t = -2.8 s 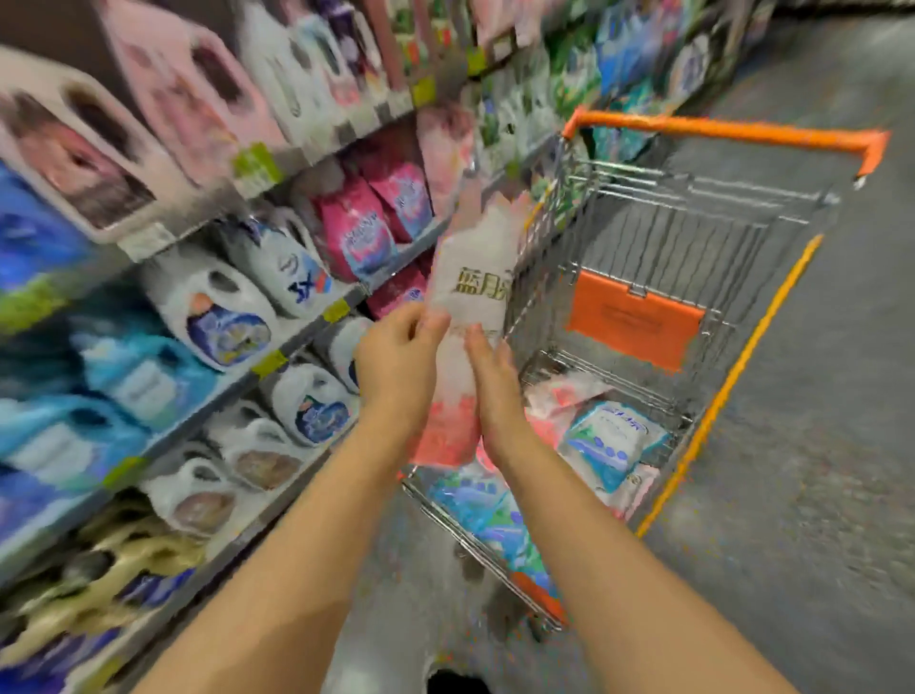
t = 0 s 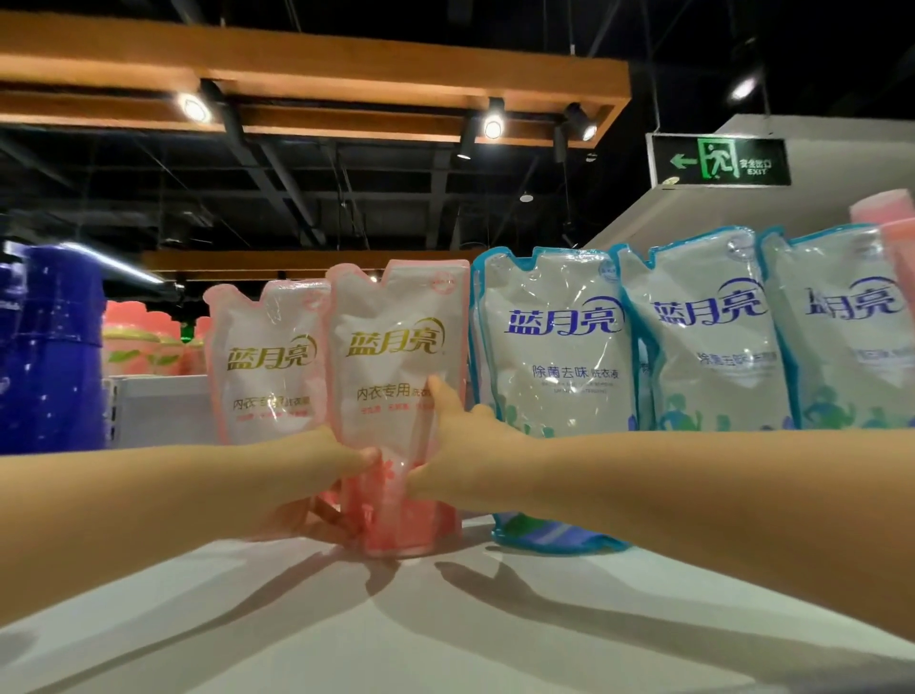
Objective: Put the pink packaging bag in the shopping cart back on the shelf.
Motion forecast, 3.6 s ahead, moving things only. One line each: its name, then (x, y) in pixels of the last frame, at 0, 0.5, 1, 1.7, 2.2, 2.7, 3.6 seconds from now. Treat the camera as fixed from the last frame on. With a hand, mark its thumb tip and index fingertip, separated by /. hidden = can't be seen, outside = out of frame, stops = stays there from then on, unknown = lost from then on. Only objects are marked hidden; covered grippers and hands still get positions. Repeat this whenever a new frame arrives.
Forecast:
pink detergent refill pouch: (397, 401) (408, 400) (407, 399) (419, 380) stops
left hand: (386, 461)/(380, 470) (406, 444)/(390, 472) (403, 483)/(383, 511) (646, 447)/(670, 461) unknown
right hand: (403, 473)/(430, 366) (414, 472)/(439, 366) (460, 470)/(446, 420) (788, 450)/(843, 472) (756, 460)/(745, 447) (814, 462)/(783, 415) unknown

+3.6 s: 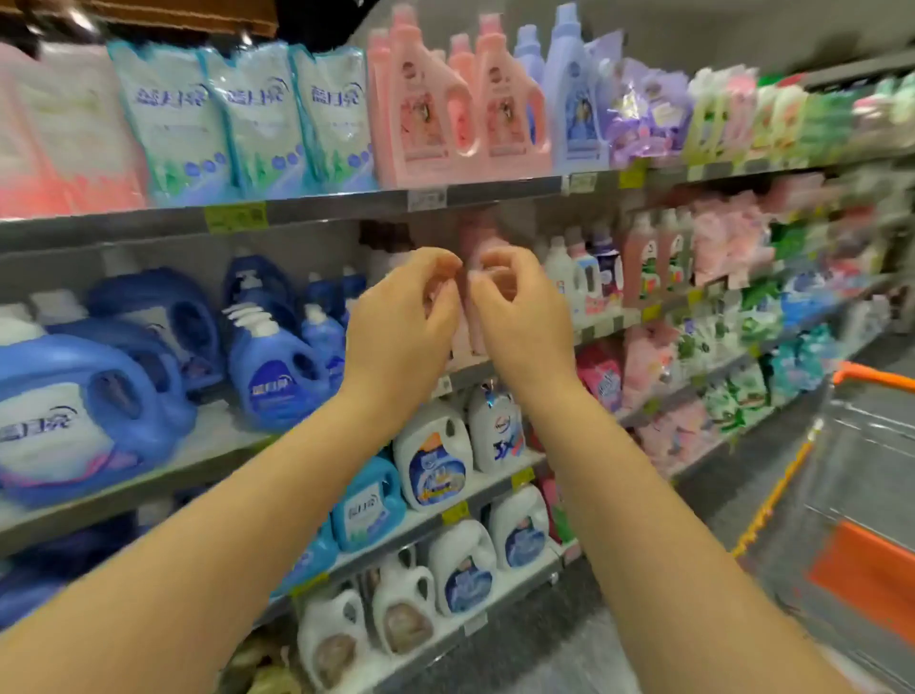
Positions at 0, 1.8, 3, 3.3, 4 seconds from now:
pink detergent refill pouch: hidden (850, 679) outside (748, 462) (3, 225)
left hand: (450, 277)/(462, 262) (810, 670)/(818, 674) outside (800, 526)/(706, 454) (20, 283)/outside
right hand: (470, 271)/(468, 256) (859, 691)/outside outside (721, 500)/(730, 404) outside/(54, 212)

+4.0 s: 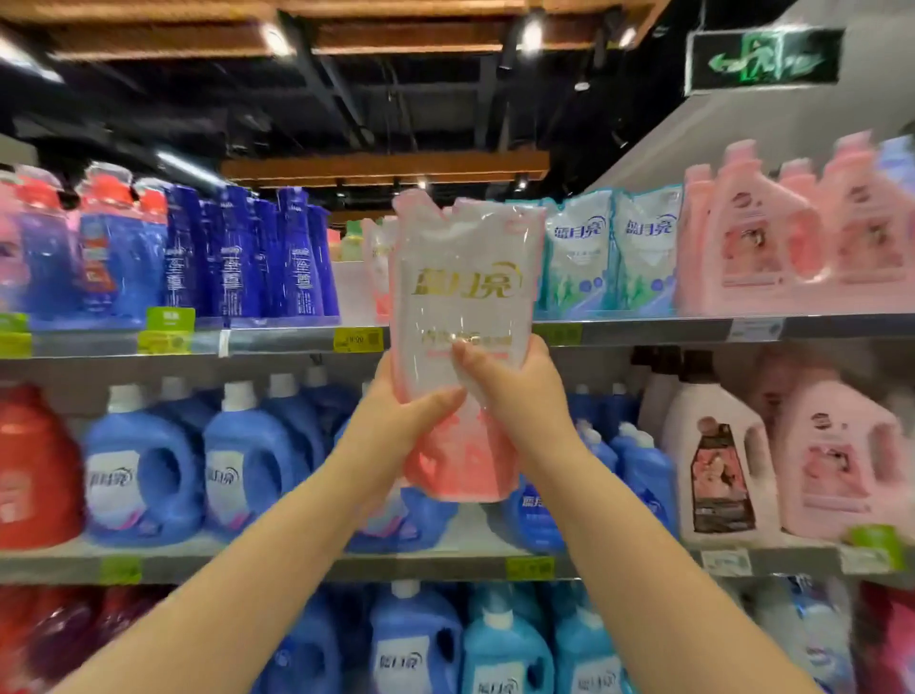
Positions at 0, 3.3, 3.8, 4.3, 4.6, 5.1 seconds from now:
pink detergent refill pouch: (465, 343) (374, 267) (388, 253) stops
left hand: (471, 393)/(442, 346) (380, 276)/(352, 250) (395, 262)/(392, 260) (451, 252)/(451, 263) (517, 296)/(525, 312) unknown
right hand: (454, 344)/(485, 333) (400, 282)/(408, 248) (426, 263)/(421, 264) (469, 255)/(458, 258) (542, 312)/(529, 316) unknown

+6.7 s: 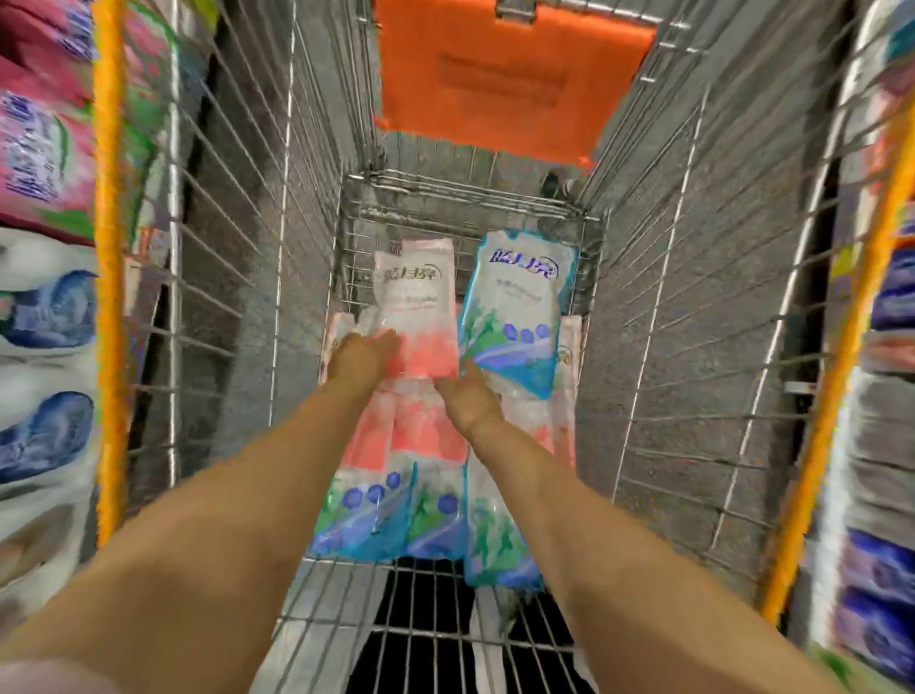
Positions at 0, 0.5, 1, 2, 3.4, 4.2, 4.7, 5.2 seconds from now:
pink detergent refill pouch: (417, 309) (424, 316) (492, 395) hidden hidden hidden hidden hidden
left hand: (398, 313)/(382, 353) (427, 338)/(427, 323) (586, 642)/(624, 587) unknown
right hand: (435, 380)/(446, 370) (461, 357)/(444, 381) (483, 404)/(399, 366) unknown

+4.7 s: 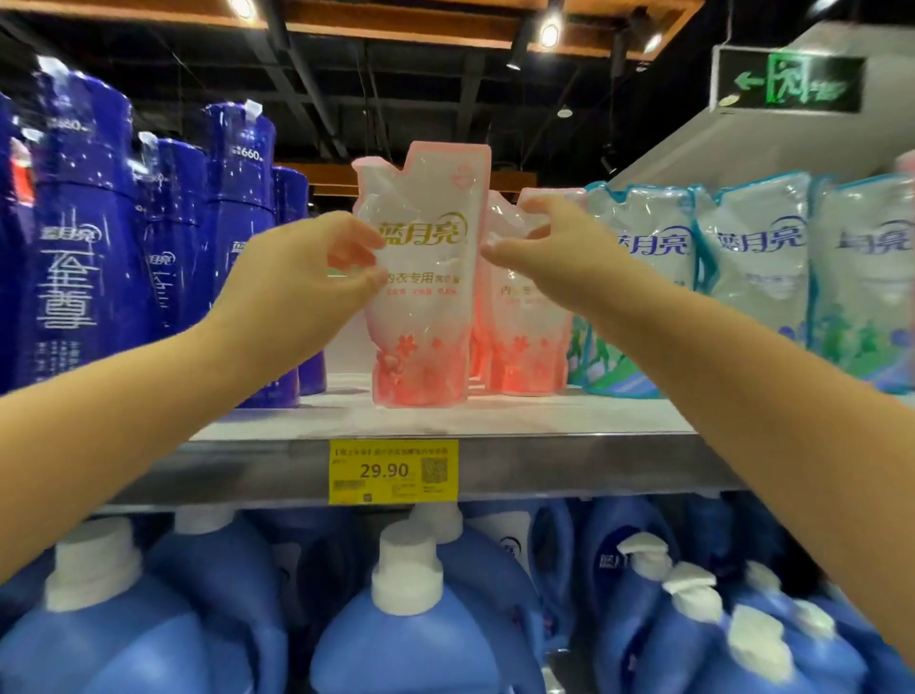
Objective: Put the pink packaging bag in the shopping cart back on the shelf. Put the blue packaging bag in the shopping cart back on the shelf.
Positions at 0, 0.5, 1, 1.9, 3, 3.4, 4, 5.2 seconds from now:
left hand: (391, 257)/(389, 225) (833, 566)/(799, 540) unknown
right hand: (475, 241)/(510, 191) outside unknown

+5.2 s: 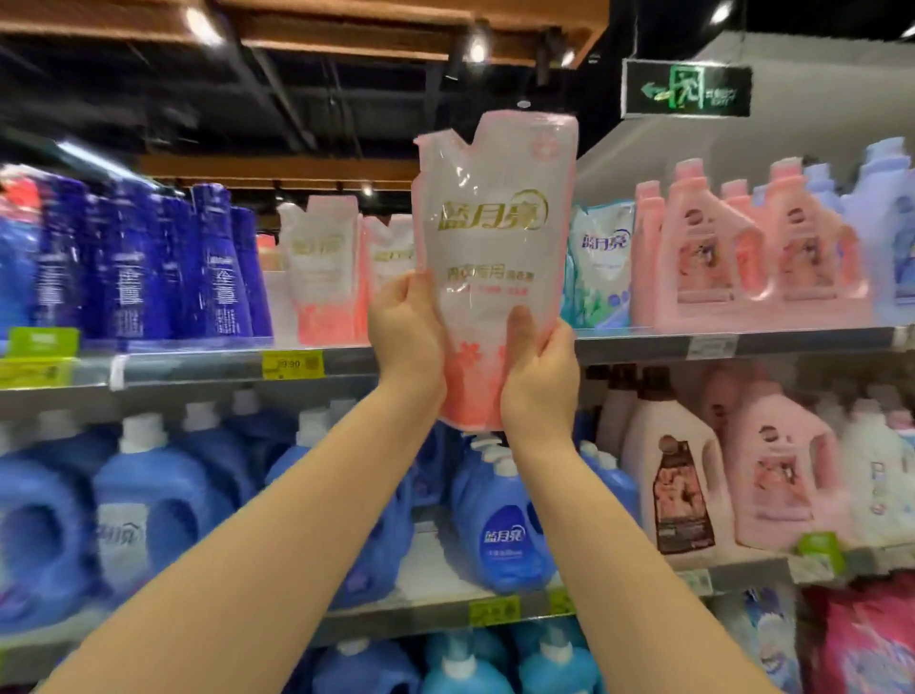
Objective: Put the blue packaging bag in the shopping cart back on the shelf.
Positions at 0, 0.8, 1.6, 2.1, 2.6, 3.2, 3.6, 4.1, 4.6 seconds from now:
pink detergent refill pouch: (489, 269) (401, 251) (401, 273) (395, 278) (394, 274) (395, 270) (395, 270) (395, 270) hidden
left hand: (421, 271)/(438, 291) (365, 248)/(381, 247) (400, 323)/(367, 269) (390, 322)/(370, 280) (391, 324)/(362, 275) (375, 280)/(380, 276) (421, 271)/(420, 281) (585, 342)/(580, 368) outside
right hand: (524, 301)/(523, 317) (417, 253)/(427, 266) (393, 311)/(429, 250) (391, 312)/(425, 258) (389, 312)/(423, 256) (410, 288)/(422, 251) (448, 275)/(439, 282) (606, 341)/(598, 346) outside

